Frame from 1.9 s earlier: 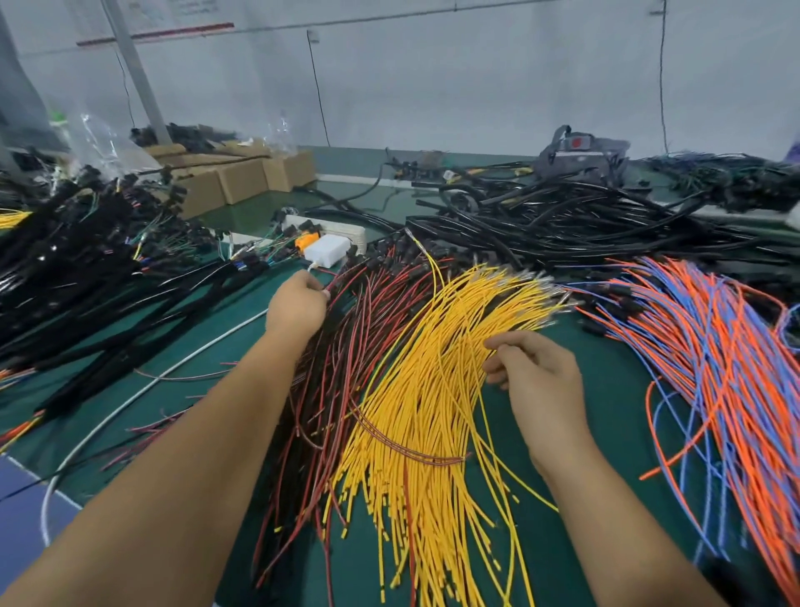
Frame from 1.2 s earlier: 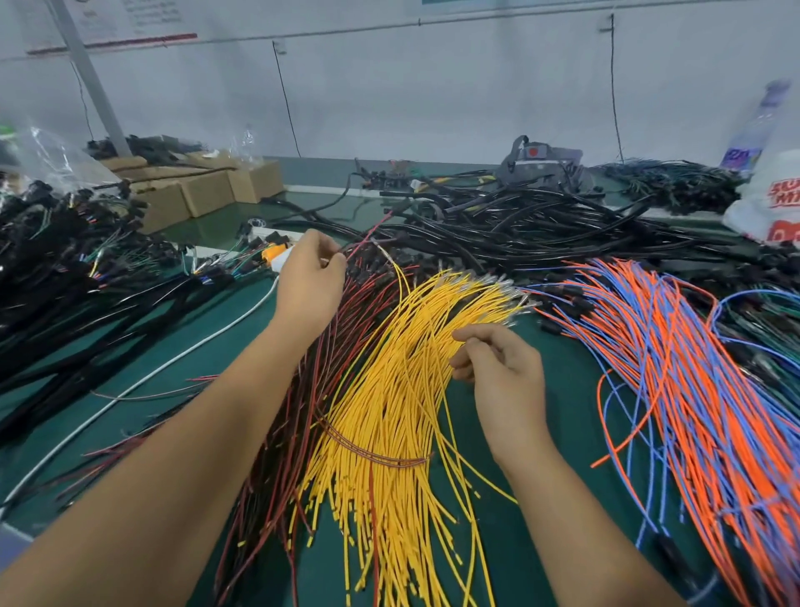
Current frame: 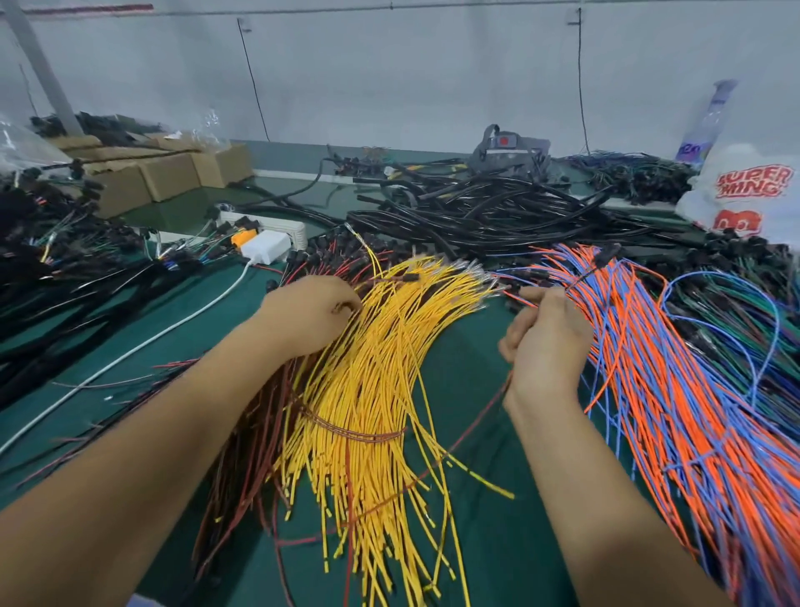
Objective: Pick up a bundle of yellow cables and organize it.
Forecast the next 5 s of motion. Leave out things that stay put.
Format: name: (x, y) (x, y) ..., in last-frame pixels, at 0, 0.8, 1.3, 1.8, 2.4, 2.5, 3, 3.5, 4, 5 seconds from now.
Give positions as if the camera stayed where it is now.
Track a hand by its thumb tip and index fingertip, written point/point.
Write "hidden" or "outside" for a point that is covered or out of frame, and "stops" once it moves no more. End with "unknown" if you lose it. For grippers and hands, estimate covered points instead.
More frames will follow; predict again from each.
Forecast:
small bunch of mixed-color wires: (510, 375) (496, 416) (487, 388) (476, 377) (457, 345) (459, 348) (470, 354) (442, 361) (378, 350) (456, 347)
left hand: (345, 303)/(364, 302) (402, 302)/(392, 303) (465, 298)/(482, 301) (472, 299)/(492, 301) (483, 305)/(496, 312) (493, 315)/(503, 328) (493, 315)/(507, 341) (459, 301)/(474, 316) (379, 267)/(401, 274) (473, 292)/(491, 289)
right hand: (551, 297)/(522, 297) (479, 315)/(466, 333) (498, 303)/(483, 312) (483, 303)/(478, 283) (480, 295)/(471, 285) (509, 294)/(499, 315) (531, 293)/(509, 294) (525, 343)/(540, 324) (538, 334)/(540, 297) (479, 307)/(482, 284)

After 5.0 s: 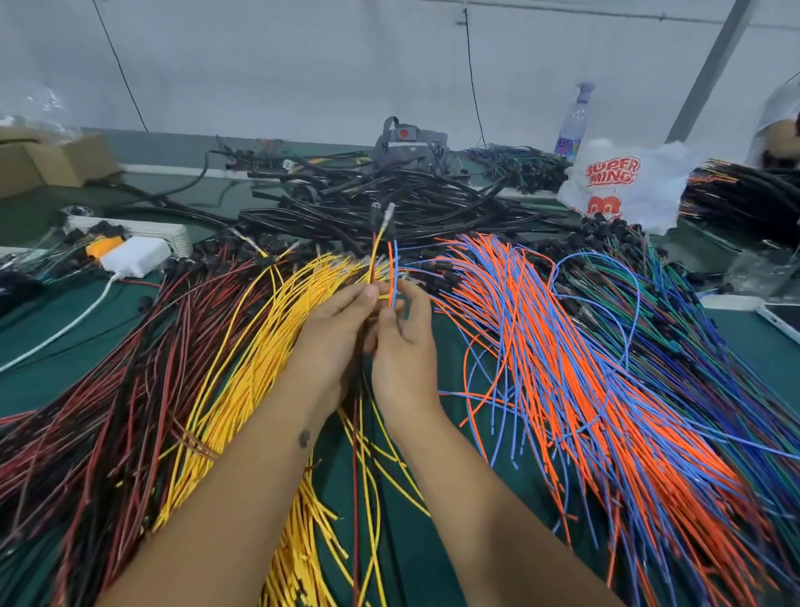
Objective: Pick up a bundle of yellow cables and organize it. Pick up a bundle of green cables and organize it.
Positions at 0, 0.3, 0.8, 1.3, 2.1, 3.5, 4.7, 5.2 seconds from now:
small bunch of mixed-color wires: (365, 350) (358, 360) (321, 346) (249, 344) (312, 355) (463, 387) stops
bunch of green and purple cables: hidden hidden hidden hidden (645, 328) (691, 313) outside (799, 301)
left hand: (376, 291)/(395, 287) (379, 300)/(394, 294) (313, 269)/(329, 280) (187, 273)/(207, 277) (271, 263)/(293, 267) (464, 305)/(481, 329) stops
right hand: (385, 306)/(386, 282) (378, 310)/(382, 282) (405, 340)/(398, 315) (435, 292)/(433, 293) (297, 357)/(324, 288) (671, 300)/(661, 288) outside outside/(778, 304)

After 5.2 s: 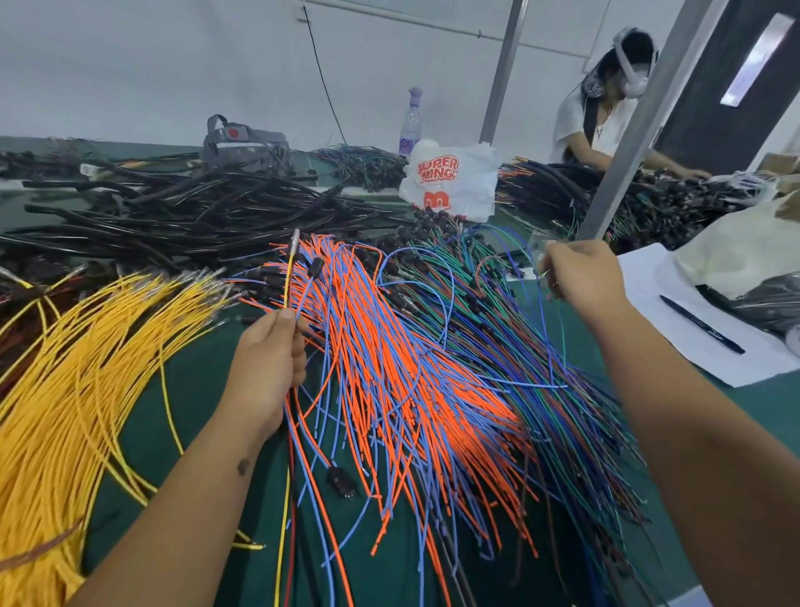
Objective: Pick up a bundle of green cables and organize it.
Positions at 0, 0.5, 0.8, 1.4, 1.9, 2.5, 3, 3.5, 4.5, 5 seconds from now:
bunch of green and purple cables: (544, 269) (487, 279) (497, 244) (483, 290) (469, 261) (510, 162) (517, 177) (475, 304) (452, 303) (570, 143)
right hand: (552, 244)/(537, 272) (469, 245)/(454, 253) (491, 195)/(474, 209) (481, 227)/(480, 276) (451, 256)/(464, 259) (533, 136)/(527, 141) (471, 205)/(501, 166) (467, 289)/(489, 295) (424, 302)/(446, 299) (573, 84)/(556, 84)

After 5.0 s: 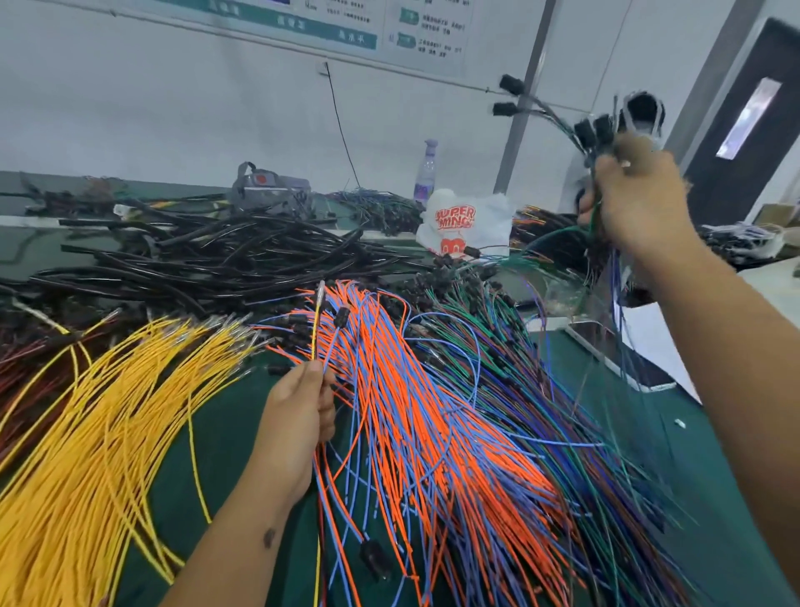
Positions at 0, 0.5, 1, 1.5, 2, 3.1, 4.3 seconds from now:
small bunch of mixed-color wires: (319, 444) (319, 447) (318, 452) (317, 449) (305, 451) (161, 478) (164, 476)
bunch of green and purple cables: (602, 213) (489, 335) (457, 336) (553, 133) (419, 349) (238, 421) (168, 460)
left hand: (313, 362)/(329, 386) (310, 361)/(327, 382) (309, 359)/(327, 382) (303, 363)/(317, 377) (277, 363)/(287, 375) (152, 363)/(156, 381) (152, 364)/(165, 366)
right hand: (604, 158)/(587, 158) (484, 336)/(488, 330) (443, 328)/(446, 340) (531, 122)/(517, 139) (414, 341)/(408, 351) (221, 379)/(206, 381) (177, 389)/(194, 377)

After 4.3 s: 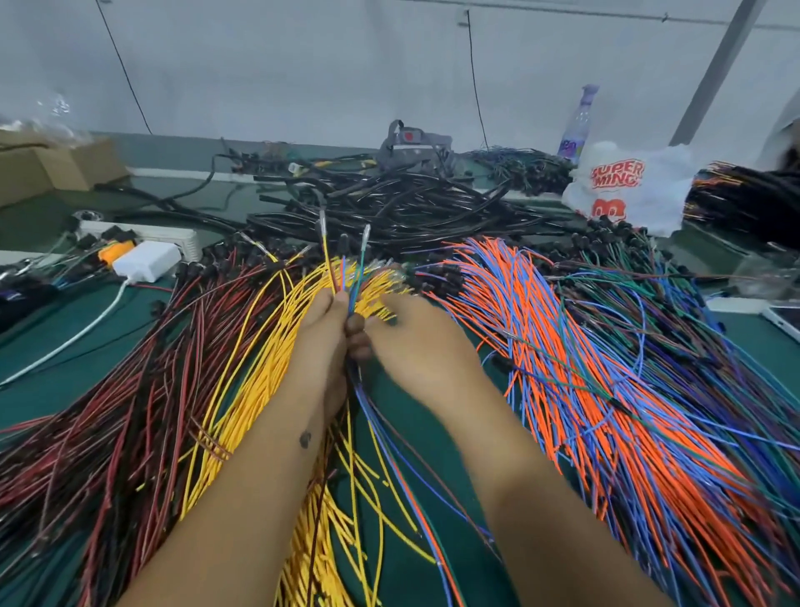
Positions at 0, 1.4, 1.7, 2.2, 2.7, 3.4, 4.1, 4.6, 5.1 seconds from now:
small bunch of mixed-color wires: (352, 382) (360, 384) (355, 392) (347, 393) (348, 381) (367, 379) (440, 297) (505, 300) (498, 270)
left hand: (347, 290)/(356, 293) (376, 296)/(384, 323) (351, 292)/(362, 315) (330, 292)/(347, 312) (339, 293)/(353, 314) (373, 300)/(378, 327) (430, 304)/(453, 323) (415, 344)/(414, 371) (429, 305)/(429, 332)
right hand: (369, 312)/(375, 306) (394, 269)/(386, 306) (447, 350)/(476, 309) (533, 319)/(535, 317) (709, 321)/(715, 309) (360, 276)/(389, 305) (504, 232)/(514, 254) (569, 246)/(596, 266) (471, 237)/(465, 261)

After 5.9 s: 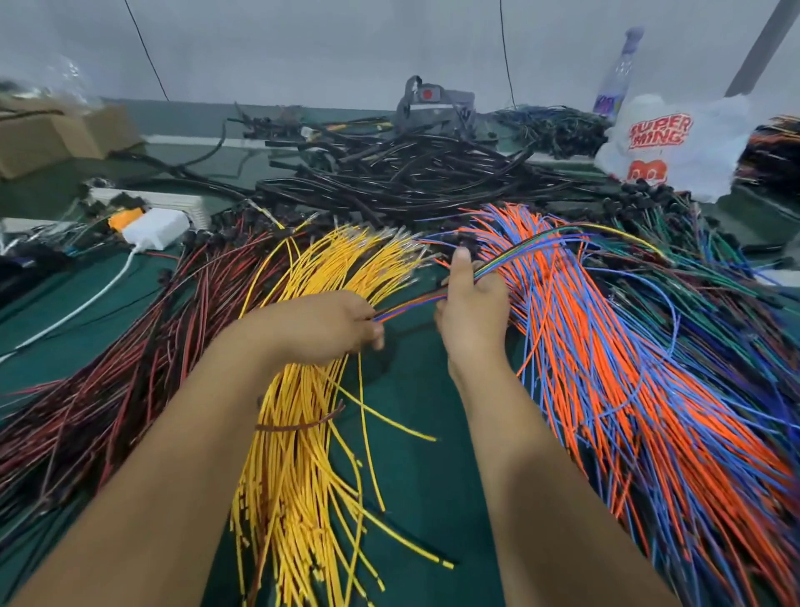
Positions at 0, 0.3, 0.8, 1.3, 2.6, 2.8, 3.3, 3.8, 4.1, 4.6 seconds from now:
small bunch of mixed-color wires: (506, 257) (524, 263) (517, 268) (496, 268) (512, 274) (513, 273) (514, 275) (490, 274) (485, 278) (506, 279)
left hand: (385, 323)/(382, 352) (385, 280)/(396, 296) (367, 255)/(377, 274) (327, 228)/(386, 239) (378, 273)/(381, 261) (376, 268)/(382, 261) (370, 275)/(369, 266) (288, 228)/(334, 215) (300, 223)/(361, 222) (383, 265)/(383, 282)
right hand: (463, 248)/(460, 288) (497, 240)/(477, 282) (493, 244)/(480, 278) (460, 239)/(454, 273) (403, 270)/(404, 267) (397, 272)/(399, 268) (402, 280)/(405, 273) (369, 290)/(370, 284) (362, 292)/(362, 285) (387, 285)/(385, 277)

